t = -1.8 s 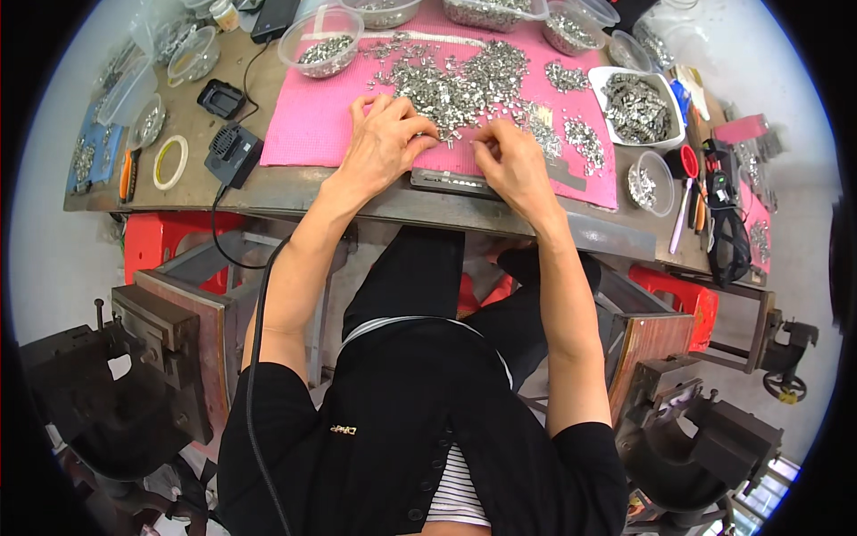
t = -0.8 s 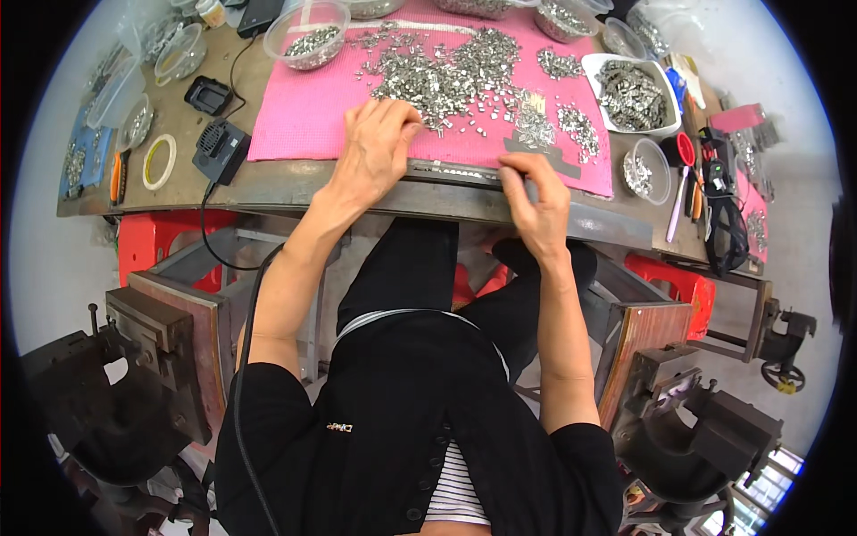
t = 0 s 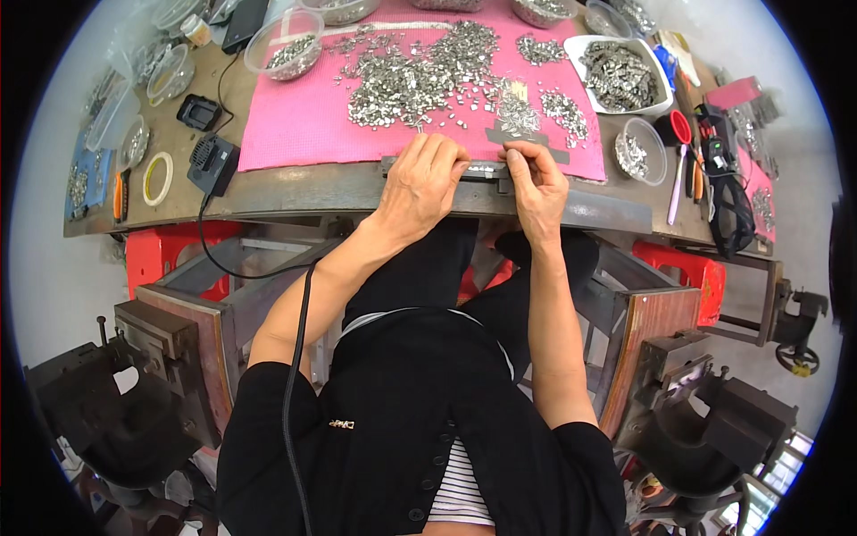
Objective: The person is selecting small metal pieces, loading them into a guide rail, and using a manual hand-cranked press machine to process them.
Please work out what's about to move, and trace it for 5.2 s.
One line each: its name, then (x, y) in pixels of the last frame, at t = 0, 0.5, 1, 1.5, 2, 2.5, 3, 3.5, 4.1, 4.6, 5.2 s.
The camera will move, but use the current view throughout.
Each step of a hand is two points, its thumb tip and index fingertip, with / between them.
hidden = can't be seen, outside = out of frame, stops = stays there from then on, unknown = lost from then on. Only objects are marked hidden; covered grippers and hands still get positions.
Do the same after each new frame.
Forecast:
dark metal guide rail jig: (453, 170) (453, 170) (437, 168) (575, 233) (649, 354) (655, 359) (658, 364) (664, 370) (664, 364) (664, 359) (654, 381)
left hand: (460, 164)/(459, 155) (461, 169)/(461, 161) (405, 175)/(393, 130) (582, 226)/(599, 207) (684, 341)/(694, 344) (675, 373)/(688, 350) (637, 396)/(681, 360) (646, 399)/(687, 366) unknown
right hand: (510, 152)/(506, 143) (508, 153)/(505, 145) (495, 187)/(505, 148) (613, 318)/(643, 299) (636, 378)/(646, 401) (630, 532)/outside outside outside outside outside unknown

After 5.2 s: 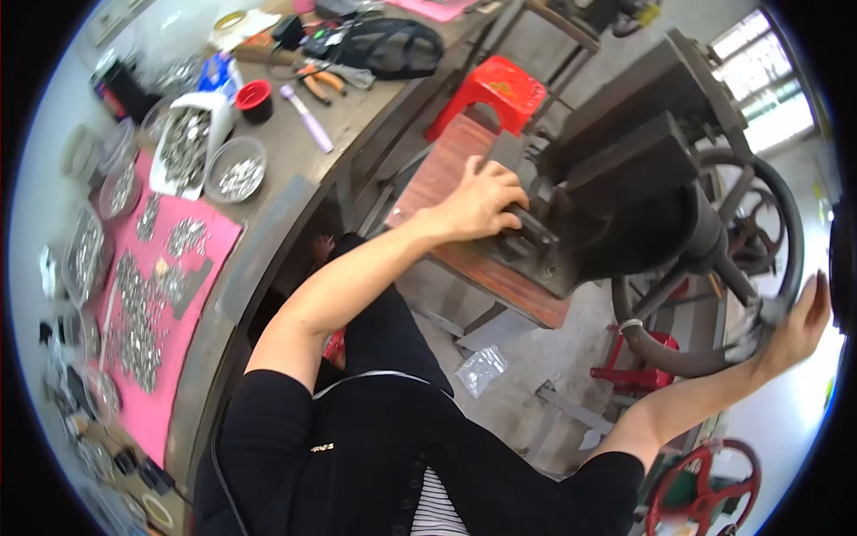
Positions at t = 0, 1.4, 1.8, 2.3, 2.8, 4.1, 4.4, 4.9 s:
dark metal guide rail jig: (522, 222) (188, 345) stops
large dark press handwheel: (707, 257) hidden hidden (653, 353) stops
left hand: (512, 227)/(520, 204) (197, 368)/(179, 363) (192, 406)/(196, 391) (207, 356)/(177, 350) (195, 258)/(176, 238) (206, 263)/(201, 257) (180, 296)/(179, 295) (202, 330)/(196, 329)
right hand: (805, 278)/(815, 271) (225, 317)/(200, 291) (221, 316)/(201, 295) (210, 307)/(199, 308) (214, 221)/(202, 206) (213, 250)/(211, 247) (214, 249)/(213, 246) (210, 252)/(206, 250)

